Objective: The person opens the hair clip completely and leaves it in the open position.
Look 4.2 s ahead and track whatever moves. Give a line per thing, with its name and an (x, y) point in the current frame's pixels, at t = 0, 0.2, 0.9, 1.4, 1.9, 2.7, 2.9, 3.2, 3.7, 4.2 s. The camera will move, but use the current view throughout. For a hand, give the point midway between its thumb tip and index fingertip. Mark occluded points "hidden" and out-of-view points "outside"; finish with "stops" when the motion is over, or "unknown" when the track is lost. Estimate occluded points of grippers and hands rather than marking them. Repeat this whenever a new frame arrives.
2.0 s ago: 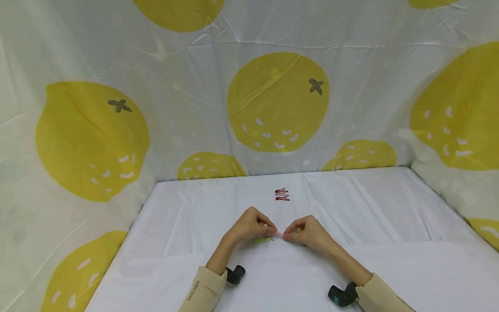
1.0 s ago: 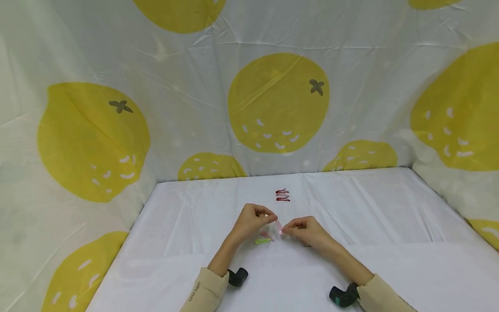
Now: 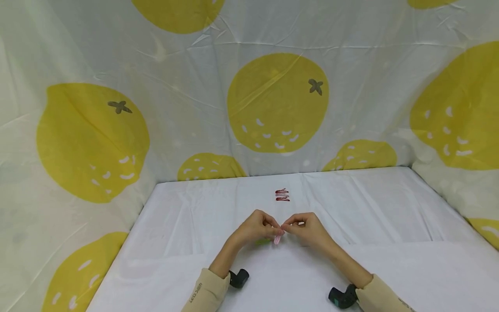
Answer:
pink hair clip: (277, 238) (283, 228) (285, 221) (283, 218) (281, 218) (283, 216) (282, 217) (283, 217) (282, 217) (283, 210)
left hand: (278, 235) (277, 237) (276, 227) (272, 222) (272, 220) (273, 219) (273, 220) (273, 221) (272, 220) (272, 211)
right hand: (278, 227) (283, 222) (287, 217) (284, 217) (283, 220) (282, 217) (282, 218) (282, 220) (282, 222) (284, 213)

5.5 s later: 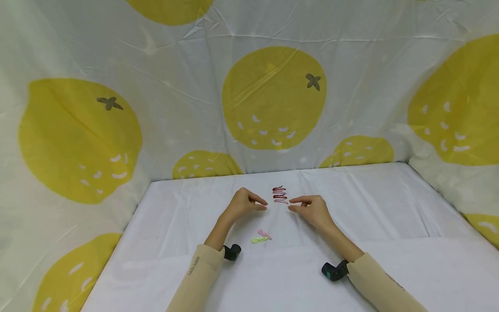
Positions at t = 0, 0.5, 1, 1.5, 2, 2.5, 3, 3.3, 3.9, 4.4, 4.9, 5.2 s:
pink hair clip: (264, 234) (264, 234) (265, 235) (268, 234) (272, 227) (273, 221) (274, 218) (274, 219) (275, 218) (275, 217) (275, 214) (279, 211)
left hand: (261, 208) (255, 232) (255, 234) (258, 233) (260, 228) (263, 224) (265, 223) (266, 222) (266, 222) (266, 222) (266, 217) (268, 213)
right hand: (285, 206) (266, 233) (266, 240) (269, 237) (272, 228) (273, 222) (273, 222) (274, 221) (274, 218) (275, 217) (275, 218) (279, 215)

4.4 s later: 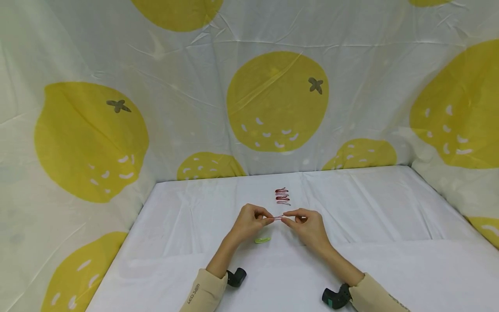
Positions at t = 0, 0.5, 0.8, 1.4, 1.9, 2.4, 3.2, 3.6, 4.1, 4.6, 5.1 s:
pink hair clip: (278, 218) (278, 214) (281, 212) (285, 206) stops
lime green hair clip: (263, 240) (263, 240) (263, 240) (263, 240) (263, 240) (263, 240) (263, 244) (265, 229) (270, 227) (272, 224) (270, 231)
left hand: (269, 222) (268, 218) (271, 214) (274, 207) (273, 207) (256, 227) (259, 245) (261, 230) (266, 223) (260, 223) (267, 224)
right hand: (277, 218) (278, 218) (282, 216) (286, 210) (285, 210) (286, 217) (264, 242) (265, 235) (266, 237) (273, 227) (270, 236)

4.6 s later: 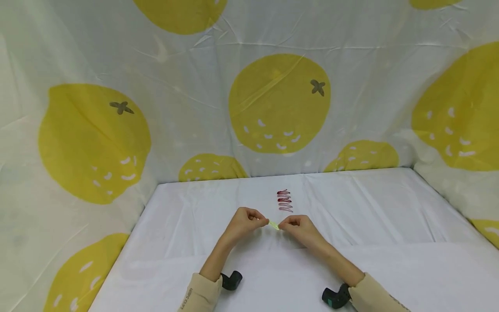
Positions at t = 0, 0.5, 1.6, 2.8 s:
lime green hair clip: (274, 225) (273, 233) (276, 225) (283, 219)
left hand: (262, 224) (269, 225) (266, 227) (274, 220)
right hand: (275, 228) (272, 238) (276, 225) (286, 221)

